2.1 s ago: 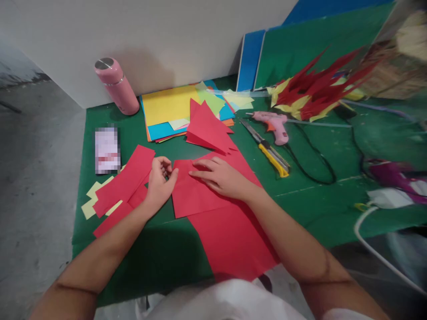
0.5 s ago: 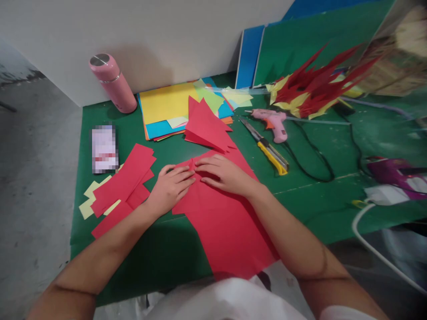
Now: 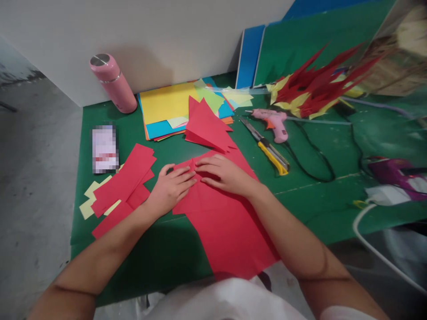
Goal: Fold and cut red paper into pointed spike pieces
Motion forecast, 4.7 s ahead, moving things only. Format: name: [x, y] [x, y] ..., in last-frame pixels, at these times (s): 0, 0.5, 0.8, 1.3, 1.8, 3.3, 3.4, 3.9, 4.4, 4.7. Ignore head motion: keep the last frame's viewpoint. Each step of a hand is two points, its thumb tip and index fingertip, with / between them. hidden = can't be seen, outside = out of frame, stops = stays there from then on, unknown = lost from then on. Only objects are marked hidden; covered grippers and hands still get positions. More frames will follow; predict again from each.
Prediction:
left hand: [190, 184]/[198, 182] [191, 184]/[196, 183] [191, 184]/[196, 184] [190, 184]/[196, 184] [183, 192]/[196, 182] [186, 180]/[191, 176] [187, 179]/[191, 174] [183, 182]/[195, 171] stops
right hand: [202, 179]/[195, 173] [203, 170]/[190, 166] [201, 169]/[188, 161] [199, 170]/[188, 164] [199, 171]/[188, 163] [198, 183]/[196, 167] [200, 175]/[196, 166] [208, 161]/[200, 160] [207, 166]/[202, 168] [207, 166]/[200, 169]

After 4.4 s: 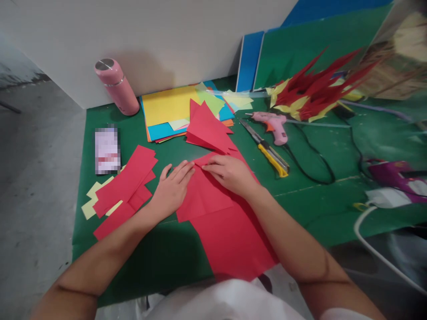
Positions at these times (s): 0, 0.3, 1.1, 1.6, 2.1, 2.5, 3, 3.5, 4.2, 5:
right hand: [207, 167]/[202, 170] [208, 168]/[201, 170] [208, 168]/[202, 171] [207, 168]/[202, 171] [209, 168]/[202, 170] [210, 169]/[202, 171] [219, 171]/[209, 174] [207, 170]/[197, 164] [206, 166]/[193, 162] [205, 169]/[206, 168]

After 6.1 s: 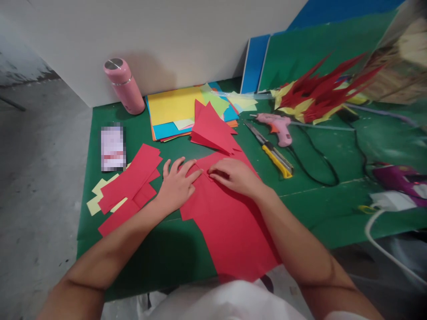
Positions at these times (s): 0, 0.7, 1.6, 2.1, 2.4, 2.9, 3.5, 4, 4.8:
left hand: [188, 181]/[202, 171] [185, 174]/[189, 163] [183, 170]/[186, 170] [184, 174]/[187, 178] [185, 176]/[186, 181] [182, 178]/[185, 183] [183, 178]/[185, 183] [185, 177]/[185, 183] [186, 175]/[186, 182]
right hand: [210, 173]/[208, 175] [210, 171]/[202, 165] [209, 176]/[194, 175] [209, 176]/[195, 176] stops

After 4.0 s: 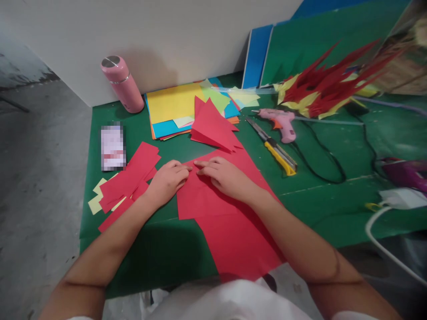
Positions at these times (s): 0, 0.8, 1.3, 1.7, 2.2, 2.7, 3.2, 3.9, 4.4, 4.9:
left hand: [185, 175]/[186, 182] [187, 174]/[186, 181] [184, 176]/[185, 182] [184, 175]/[185, 181] [184, 176]/[185, 182] [180, 178]/[183, 181] [186, 172]/[190, 166] [181, 171]/[175, 172] [185, 177]/[188, 176] [192, 177]/[194, 173]
right hand: [208, 174]/[198, 176] [207, 173]/[198, 176] [208, 174]/[197, 177] [208, 174]/[197, 177] [207, 174]/[198, 176] [208, 173]/[197, 176] [209, 172]/[193, 171] [212, 173]/[193, 163] [213, 172]/[194, 155] [211, 171]/[194, 154]

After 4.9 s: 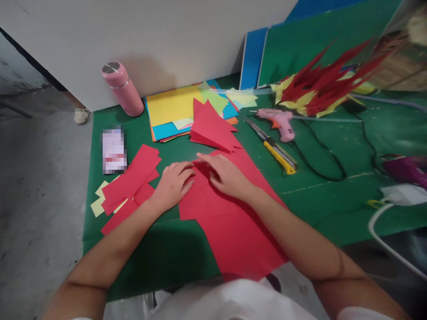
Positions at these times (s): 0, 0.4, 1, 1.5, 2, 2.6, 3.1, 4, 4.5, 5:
folded red paper sheet: [206, 189] [208, 190] [204, 183] [198, 177] [199, 178] [198, 177] [198, 176] [195, 177] [192, 180] [192, 181]
left hand: [193, 178]/[195, 174] [192, 179]/[197, 175] [187, 196]/[189, 188] [199, 207]/[196, 195] [193, 201]/[202, 196] [198, 200]/[206, 194] [202, 195]/[206, 195] [196, 195]/[204, 195] [197, 192]/[199, 187] [198, 193]/[194, 169]
right hand: [212, 172]/[194, 155] [211, 169]/[201, 149] [194, 185]/[184, 168] [200, 183]/[195, 157] [201, 187]/[199, 162] [210, 164]/[207, 151] [205, 162]/[206, 148] [208, 161]/[207, 142] [204, 173]/[200, 176] [201, 178]/[195, 179]

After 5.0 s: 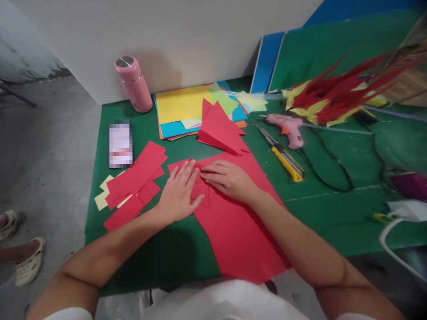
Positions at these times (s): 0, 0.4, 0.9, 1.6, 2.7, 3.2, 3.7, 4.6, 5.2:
right hand: [207, 179]/[200, 179] [206, 182]/[196, 180] [206, 183]/[196, 180] [208, 181]/[196, 178] [208, 181]/[197, 179] [205, 169]/[194, 162] [223, 165]/[211, 171] [216, 168]/[200, 165] [207, 168]/[194, 159]

